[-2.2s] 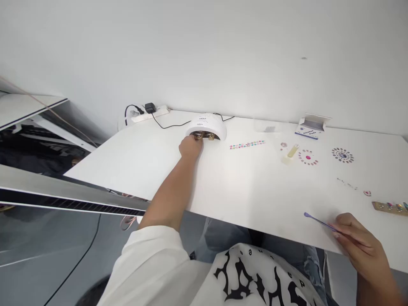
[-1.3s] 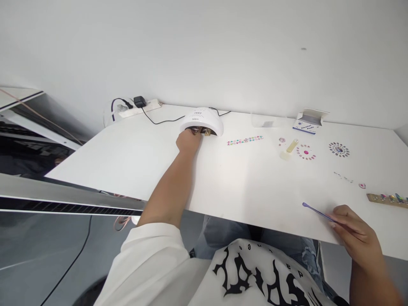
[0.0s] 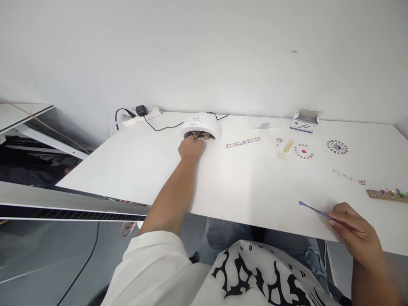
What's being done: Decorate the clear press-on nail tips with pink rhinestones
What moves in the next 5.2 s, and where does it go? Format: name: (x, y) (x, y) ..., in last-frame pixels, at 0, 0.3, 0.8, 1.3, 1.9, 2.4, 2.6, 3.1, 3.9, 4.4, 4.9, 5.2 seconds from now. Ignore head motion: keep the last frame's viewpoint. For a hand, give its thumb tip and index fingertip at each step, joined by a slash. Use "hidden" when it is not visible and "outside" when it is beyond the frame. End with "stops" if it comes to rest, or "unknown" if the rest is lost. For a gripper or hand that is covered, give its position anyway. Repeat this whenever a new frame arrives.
iridescent purple tweezers: (328, 217) (327, 217) (327, 216) (326, 217) (327, 217) (321, 214) (316, 214) (285, 178) (260, 168) (255, 167) stops
left hand: (200, 141)/(197, 140) (207, 139)/(201, 141) (201, 139)/(201, 142) (195, 122)/(194, 115) (201, 116)/(202, 116) (179, 110)/(166, 90) (215, 139)/(218, 145) (251, 154)/(253, 149) (244, 166)/(246, 164) (244, 166)/(244, 169) stops
right hand: (330, 221)/(323, 215) (329, 221)/(323, 213) (329, 221)/(323, 213) (329, 220)/(321, 213) (331, 221)/(323, 213) (326, 219)/(318, 214) (321, 218)/(313, 213) (295, 180)/(290, 181) (265, 171)/(262, 174) (265, 173)/(262, 175) (265, 174)/(266, 176) (266, 174)/(269, 176)

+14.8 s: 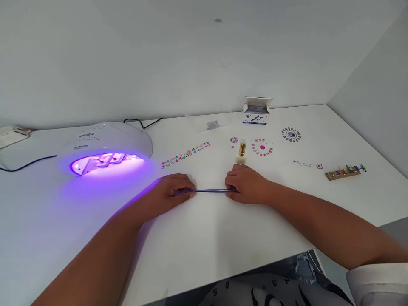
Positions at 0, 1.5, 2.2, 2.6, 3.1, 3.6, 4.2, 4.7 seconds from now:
left hand: (195, 192)/(195, 196) (194, 192)/(194, 198) (194, 192)/(193, 196) (194, 192)/(192, 197) (193, 192)/(187, 198) stops

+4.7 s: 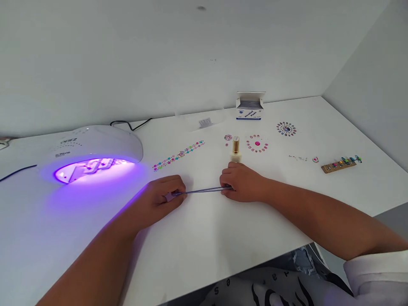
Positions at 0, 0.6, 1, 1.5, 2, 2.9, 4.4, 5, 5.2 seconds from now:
iridescent purple tweezers: (202, 190) (202, 190) (203, 189) (203, 190) (201, 194) (237, 195) (237, 189) (234, 189) (233, 189)
left hand: (184, 194)/(181, 200) (180, 194)/(179, 198) (181, 193)/(180, 197) (183, 193)/(183, 199) (186, 198)/(188, 204) (173, 187)/(176, 187) (179, 181)/(179, 186) stops

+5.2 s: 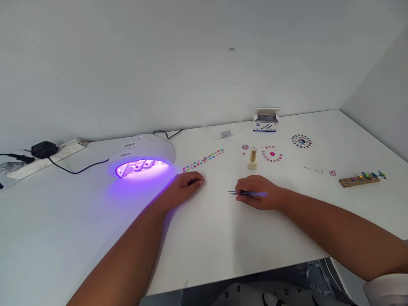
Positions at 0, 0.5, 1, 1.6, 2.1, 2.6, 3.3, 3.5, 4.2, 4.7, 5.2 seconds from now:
iridescent purple tweezers: (249, 193) (246, 182) (246, 185) (248, 186) (249, 188) (249, 190) stops
left hand: (202, 182)/(202, 186) (202, 182)/(203, 186) (201, 182)/(203, 186) (202, 182)/(203, 186) (202, 182)/(203, 186) (202, 182)/(202, 186) (202, 181)/(202, 186) (202, 181)/(202, 187) (203, 182)/(203, 186) (207, 190)/(207, 191) (209, 193)/(209, 193)

